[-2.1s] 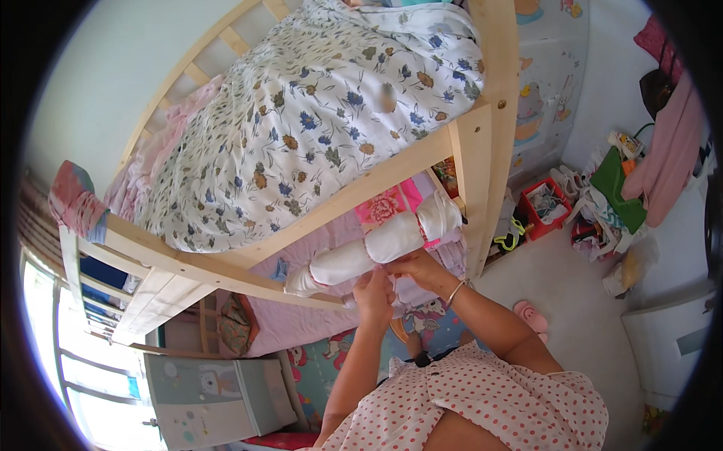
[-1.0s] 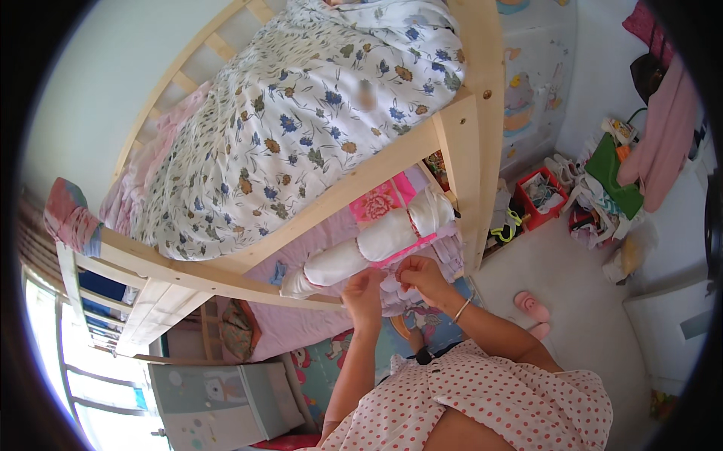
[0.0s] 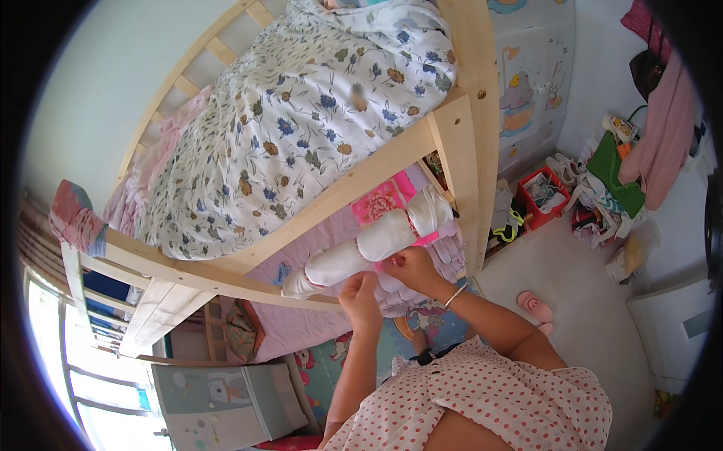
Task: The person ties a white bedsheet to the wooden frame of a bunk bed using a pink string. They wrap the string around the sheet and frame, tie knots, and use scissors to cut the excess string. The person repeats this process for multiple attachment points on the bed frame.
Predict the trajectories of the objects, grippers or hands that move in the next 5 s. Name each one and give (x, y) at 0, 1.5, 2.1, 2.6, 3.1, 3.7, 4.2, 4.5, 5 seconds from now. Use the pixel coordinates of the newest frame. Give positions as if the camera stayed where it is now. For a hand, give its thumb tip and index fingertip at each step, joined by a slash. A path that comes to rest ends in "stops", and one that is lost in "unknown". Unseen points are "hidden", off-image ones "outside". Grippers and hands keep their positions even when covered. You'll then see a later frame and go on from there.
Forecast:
black-handled scissors: hidden hidden hidden hidden outside outside outside (452, 437) (391, 352)
long pink-and-white string: (378, 266) (382, 273) (371, 268) (393, 264) (357, 227) (360, 233) (362, 237) (380, 240) (373, 255)
left hand: (373, 276)/(373, 276) (381, 274)/(379, 270) (352, 280)/(351, 279) (376, 257)/(377, 248) (360, 226)/(364, 224) (382, 217)/(381, 224) (365, 238)/(367, 238) (382, 246)/(384, 248) (386, 254)/(385, 255)
right hand: (387, 266)/(389, 264) (390, 272)/(386, 274) (394, 238)/(393, 239) (419, 283)/(417, 277) (454, 442)/(456, 441) outside outside (448, 418)/(461, 420) (444, 323)/(459, 316)

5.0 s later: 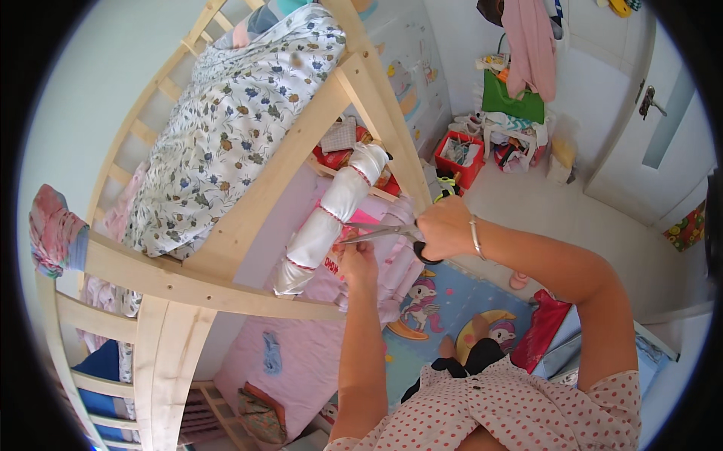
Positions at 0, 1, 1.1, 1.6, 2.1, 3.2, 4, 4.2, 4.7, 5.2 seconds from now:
black-handled scissors: (400, 231) (458, 241) (488, 265) (436, 288) (453, 329) (564, 434) hidden hidden hidden hidden
long pink-and-white string: (342, 239) (334, 256) (337, 254) (415, 337) (412, 308) outside outside outside outside hidden
left hand: (352, 232)/(352, 233) (326, 256)/(324, 259) (326, 262)/(323, 264) (403, 339)/(402, 343) (377, 292)/(386, 282) outside outside outside outside outside
right hand: (434, 243)/(442, 232) (469, 263)/(482, 256) (488, 291)/(500, 289) (431, 305)/(426, 308) (449, 354)/(454, 350) (552, 433)/(550, 438) (356, 381)/(362, 385) (373, 389)/(376, 402) outside outside

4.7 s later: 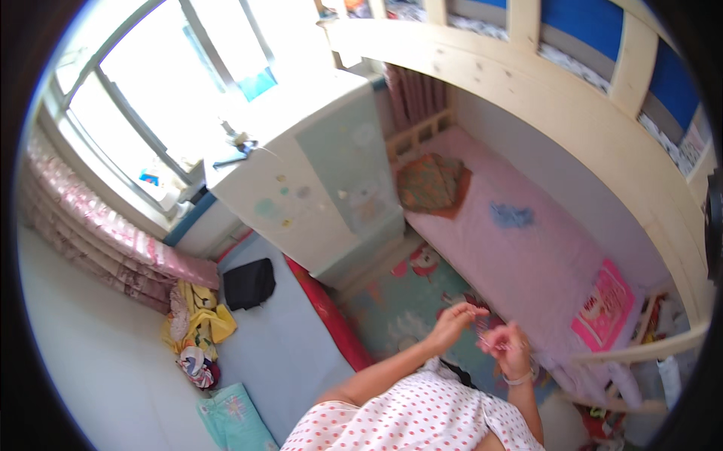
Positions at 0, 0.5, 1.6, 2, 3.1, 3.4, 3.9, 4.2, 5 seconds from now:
long pink-and-white string: (485, 330) hidden (300, 304) (273, 263) hidden hidden hidden hidden (297, 279)
black smartphone: (230, 160) (230, 160) (229, 156) (221, 190) (256, 277) (258, 276) (260, 277) (261, 275) (256, 258)
left hand: (470, 314)/(474, 317) (412, 335)/(419, 333) (281, 290)/(282, 298) (241, 251)/(254, 241) (239, 287)/(244, 265) (240, 285)/(245, 263) (241, 286)/(246, 264) (241, 284)/(246, 263) (240, 271)/(250, 249)
right hand: (516, 323)/(496, 346) (410, 355)/(407, 350) (239, 164)/(252, 149) (236, 202)/(232, 173) (274, 269)/(259, 258) (276, 268)/(260, 258) (276, 269)/(261, 257) (276, 267)/(261, 256) (269, 267)/(254, 233)

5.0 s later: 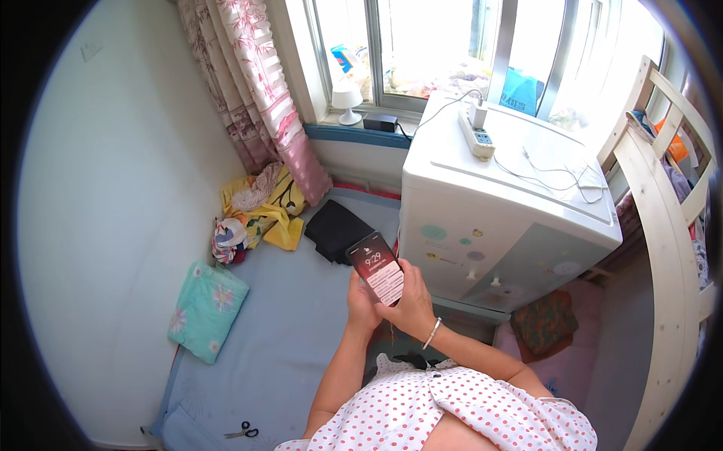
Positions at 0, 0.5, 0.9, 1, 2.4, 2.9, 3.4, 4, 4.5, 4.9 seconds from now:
long pink-and-white string: (392, 336) (400, 339) (397, 312) (401, 311) outside outside outside (336, 408) (323, 383) (332, 422)
black smartphone: (378, 269) (380, 272) (394, 245) (405, 217) (472, 131) (472, 131) (472, 131) hidden hidden hidden
left hand: (352, 269)/(383, 260) (357, 273)/(388, 262) (363, 280)/(399, 277) (367, 282)/(404, 282) outside outside outside (322, 400)/(327, 411) (315, 382)/(322, 395) (323, 423)/(329, 432)

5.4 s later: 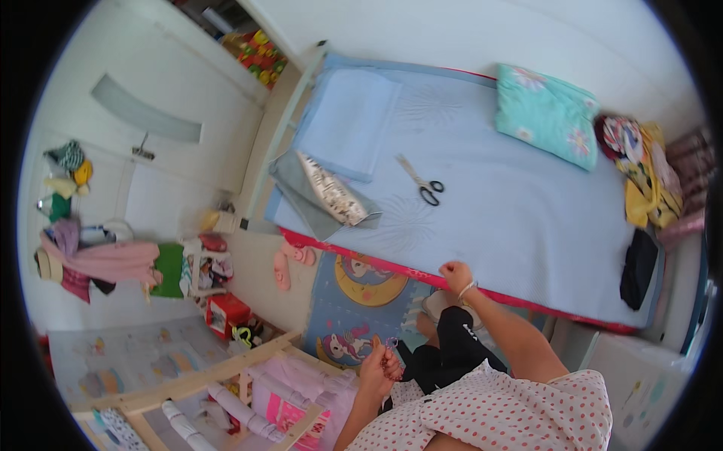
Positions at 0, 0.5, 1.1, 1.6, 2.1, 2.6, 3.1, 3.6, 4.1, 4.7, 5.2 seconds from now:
black-handled scissors: (421, 184) (423, 183) (359, 285) (298, 355) (295, 344) (324, 317) (360, 306) stops
long pink-and-white string: (391, 352) (361, 352) (366, 360) (317, 358) (305, 346) (327, 323) (337, 316) (346, 310) stops
short piece of pink string: hidden hidden hidden hidden hidden hidden (352, 277) (349, 284) (304, 336) (259, 374) (258, 407)
left hand: (381, 344)/(387, 357) (351, 357)/(357, 366) (352, 357)/(357, 354) (315, 353)/(320, 352) (303, 348)/(304, 348) (328, 318)/(331, 318) (359, 304)/(364, 306) (334, 315)/(340, 312) (303, 340)/(308, 340) (261, 377)/(263, 376) (274, 421)/(275, 418)
right hand: (441, 268)/(445, 270) (422, 187)/(425, 187) (384, 296)/(386, 295) (316, 360)/(318, 359) (305, 288)/(303, 291) (327, 295)/(330, 297) (355, 275)/(356, 273) (349, 288)/(351, 288) (303, 335)/(304, 334) (259, 372)/(263, 372) (243, 396)/(247, 394)

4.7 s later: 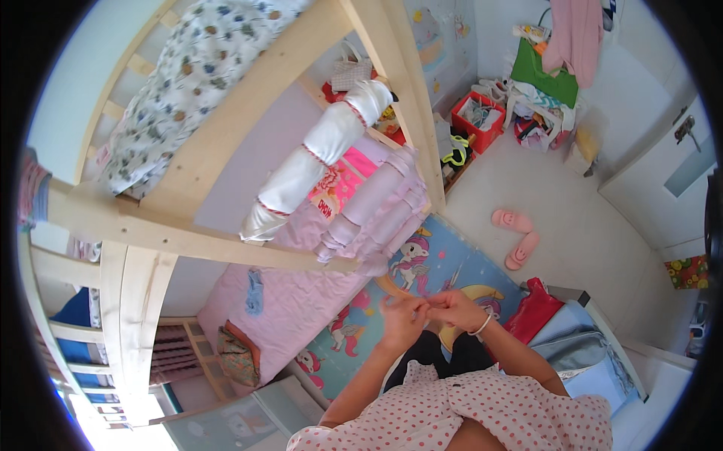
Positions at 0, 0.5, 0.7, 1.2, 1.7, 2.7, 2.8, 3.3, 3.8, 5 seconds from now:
short piece of pink string: (427, 302) (379, 281) (372, 265) (371, 245) (403, 265) (417, 272) (421, 271) (440, 255) (498, 243) (418, 224)
left hand: (423, 304)/(422, 304) (356, 292)/(360, 296) (346, 285)/(350, 290) (332, 271)/(337, 275) (405, 274)/(412, 269) (370, 290)/(371, 294) (371, 283)/(372, 290) (384, 250)/(380, 255) (489, 248)/(492, 242) (382, 199)/(382, 199)
right hand: (431, 308)/(428, 310) (400, 270)/(401, 275) (394, 246)/(397, 249) (402, 220)/(407, 227) (403, 267)/(411, 270) (462, 256)/(468, 262) (468, 258)/(474, 265) (493, 260)/(497, 265) (517, 243)/(516, 245) (424, 223)/(422, 228)

